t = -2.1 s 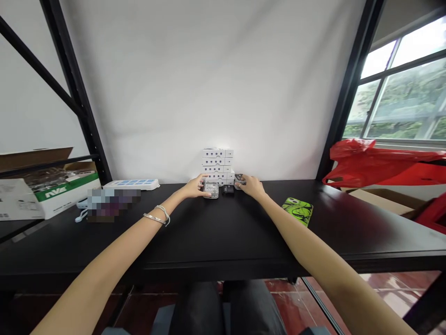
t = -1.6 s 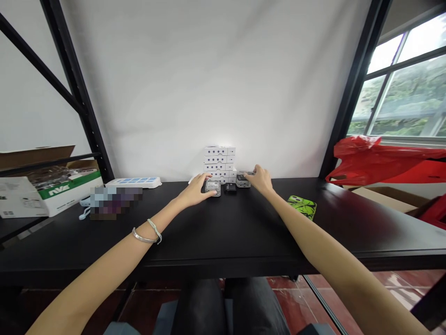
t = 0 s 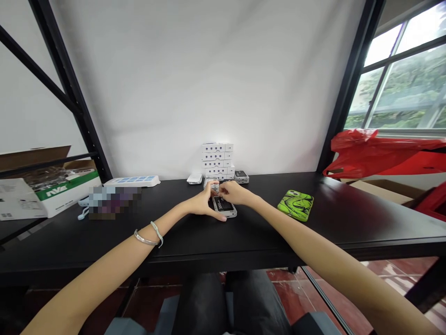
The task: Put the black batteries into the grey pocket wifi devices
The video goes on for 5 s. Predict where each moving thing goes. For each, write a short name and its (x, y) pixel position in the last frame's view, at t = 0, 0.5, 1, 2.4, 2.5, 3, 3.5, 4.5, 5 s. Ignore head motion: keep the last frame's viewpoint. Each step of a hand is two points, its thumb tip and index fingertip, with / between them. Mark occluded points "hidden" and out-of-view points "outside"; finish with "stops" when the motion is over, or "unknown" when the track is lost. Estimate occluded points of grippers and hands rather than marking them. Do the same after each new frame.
grey pocket wifi device: (224, 207) (225, 206) (224, 205) (212, 182) stops
grey pocket wifi device: (241, 175) (241, 175) hidden (242, 178) (242, 178) (213, 193) (222, 214) (221, 208) (221, 207)
black 3000mAh battery: (224, 204) (223, 200) (234, 179) (228, 181) (228, 181) (228, 181) (228, 181) hidden hidden
black 3000mAh battery: (240, 173) (240, 173) hidden (241, 177) (242, 177) (213, 190) (221, 209) (219, 202) (234, 180)
left hand: (223, 220)/(220, 183) (225, 218)/(219, 184) (223, 218)/(215, 182) (212, 184)/(204, 167) (212, 183)/(205, 169) (214, 183)/(213, 190) (214, 216)/(218, 198) (220, 220)/(217, 180) (219, 219)/(214, 178)
right hand: (222, 195)/(224, 198) (213, 185)/(219, 189) (232, 178)/(231, 176) (241, 172)/(253, 168) (244, 168)/(256, 166) (220, 204)/(219, 182) (221, 215)/(218, 199) (213, 200)/(214, 189) (232, 176)/(233, 173)

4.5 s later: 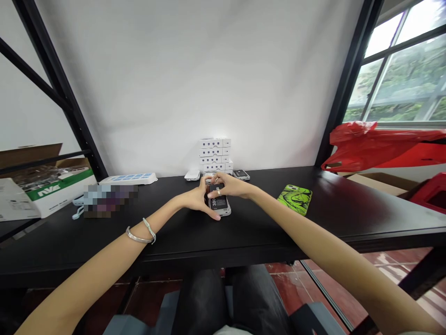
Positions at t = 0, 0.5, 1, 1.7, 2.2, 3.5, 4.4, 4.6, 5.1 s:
grey pocket wifi device: (220, 204) (219, 203) (219, 204) (210, 176) (209, 172) stops
grey pocket wifi device: (241, 175) (241, 175) (241, 175) (241, 175) hidden (225, 199) (223, 198) (215, 175) (211, 167)
black 3000mAh battery: (217, 198) (232, 176) (226, 177) stops
black 3000mAh battery: (240, 173) (240, 173) (240, 173) (240, 173) hidden (225, 196) (225, 172) stops
left hand: (218, 216)/(215, 176) (217, 216)/(212, 174) (216, 217)/(215, 174) (214, 182)/(205, 155) (207, 170)/(201, 156) (219, 218)/(217, 185) (218, 218)/(217, 183) (214, 191)/(206, 162) (205, 166)/(201, 160)
right hand: (211, 196)/(212, 185) (230, 172)/(230, 169) (227, 178)/(227, 177) (241, 170)/(238, 169) unknown

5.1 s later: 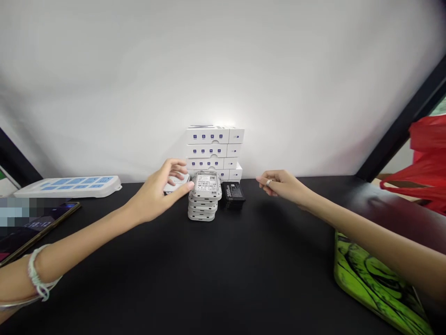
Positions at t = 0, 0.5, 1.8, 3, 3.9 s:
grey pocket wifi device: (206, 185) (202, 187) (230, 289) (277, 219) (251, 191)
black 3000mAh battery: (233, 191) (233, 191) (236, 230) (274, 215) (250, 189)
left hand: (193, 185)/(189, 169) (198, 177)/(183, 191) outside/(221, 226) (240, 298)/(224, 231) (201, 182)/(182, 191)
right hand: (255, 180)/(262, 190) (256, 185)/(266, 193) (245, 226)/(248, 206) (300, 245)/(265, 208) (260, 194)/(258, 186)

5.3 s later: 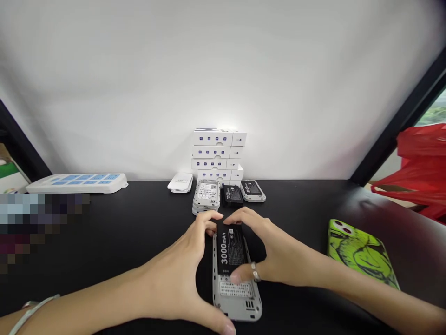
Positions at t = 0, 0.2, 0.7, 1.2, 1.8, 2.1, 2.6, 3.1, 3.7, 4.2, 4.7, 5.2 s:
grey pocket wifi device: hidden hidden hidden hidden (207, 197) (207, 197) (207, 197) (207, 197) (207, 197) (206, 197) (227, 265) (230, 263)
grey pocket wifi device: (207, 194) (207, 194) (207, 194) (207, 194) (226, 278) (224, 281) (231, 267) (241, 262) (254, 185) stops
grey pocket wifi device: (236, 277) (237, 274) (265, 243) (275, 222) (276, 224) (276, 224) (276, 224) (276, 224) (276, 224) (272, 221) (276, 220) (276, 220)
black 3000mAh battery: (233, 194) (233, 194) (233, 194) (233, 194) (233, 194) (235, 199) (228, 251) (241, 254) (254, 183) stops
black 3000mAh battery: (231, 249) (234, 264) (265, 236) (276, 219) stops
left hand: outside/(221, 216) outside/(219, 217) (226, 251)/(220, 221) (204, 186)/(187, 197) (214, 248)/(197, 279) (226, 329)/(223, 216) (234, 334)/(215, 211) (230, 288)/(213, 209) (207, 191)/(201, 192) (201, 194)/(185, 204) (222, 246)/(195, 266) (229, 325)/(216, 231)
right hand: (234, 285)/(225, 230) (241, 293)/(225, 238) (290, 280)/(250, 222) (287, 247)/(259, 207) (235, 210)/(232, 188) (240, 216)/(239, 189) (238, 276)/(228, 227) (264, 303)/(230, 227) (262, 200)/(253, 177) (284, 244)/(263, 208) (237, 214)/(230, 195) (240, 210)/(239, 185)

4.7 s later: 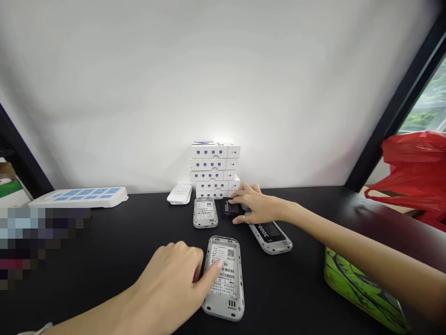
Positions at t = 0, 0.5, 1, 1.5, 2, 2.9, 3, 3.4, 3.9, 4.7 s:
grey pocket wifi device: (205, 213) (205, 213) (205, 213) (205, 213) (205, 213) (210, 268) (212, 266) (212, 260) (211, 261) (249, 191)
grey pocket wifi device: (224, 277) (227, 275) (227, 274) (257, 246) (268, 226) (271, 230) stops
black 3000mAh battery: hidden hidden (227, 208) (227, 208) (227, 208) (225, 215) (224, 216) (209, 242) (209, 255) (249, 189)
black 3000mAh battery: (231, 208) (231, 204) (225, 264) (253, 239) (266, 222) (259, 220) stops
left hand: (220, 258)/(194, 279) outside/(214, 243) (234, 334)/(211, 232) (229, 288)/(208, 231) (202, 204)/(190, 217) (217, 323)/(215, 225) (223, 325)/(214, 223) (226, 317)/(204, 215) (217, 263)/(201, 213) (211, 243)/(206, 222)
right hand: (235, 225)/(228, 206) (237, 220)/(236, 196) (232, 294)/(216, 244) (280, 287)/(243, 222) (283, 253)/(254, 214) (231, 230)/(225, 209) (232, 230)/(223, 207) (218, 269)/(208, 223) (221, 307)/(202, 241) (252, 202)/(249, 184)

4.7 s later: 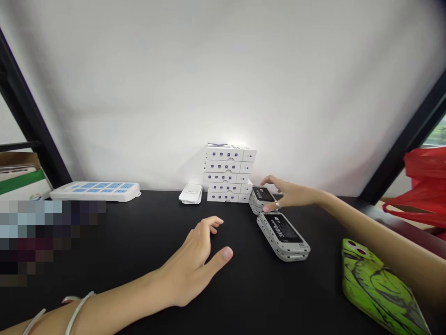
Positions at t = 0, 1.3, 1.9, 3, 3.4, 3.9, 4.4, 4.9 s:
grey pocket wifi device: (282, 232) (241, 274) (236, 263) (235, 259) (215, 214) stops
grey pocket wifi device: (286, 253) (286, 253) (286, 253) (283, 241) (277, 240) (250, 269) (245, 285) (242, 272)
black 3000mAh battery: (282, 228) (239, 263) (240, 218) (238, 210) stops
black 3000mAh battery: (279, 227) (279, 227) (279, 227) (282, 238) (277, 235) (250, 260) (243, 278) (243, 227)
left hand: (230, 244)/(221, 224) (237, 320)/(229, 231) (234, 297)/(217, 218) (240, 301)/(227, 223) (223, 233)/(210, 189) (250, 310)/(236, 222) outside/(237, 232) (254, 322)/(220, 220)
right hand: (265, 207)/(262, 189) (230, 286)/(232, 247) (242, 224)/(233, 207) (256, 224)/(268, 211) (271, 242)/(272, 221) (244, 271)/(249, 247) (231, 290)/(232, 254) (246, 222)/(239, 209)

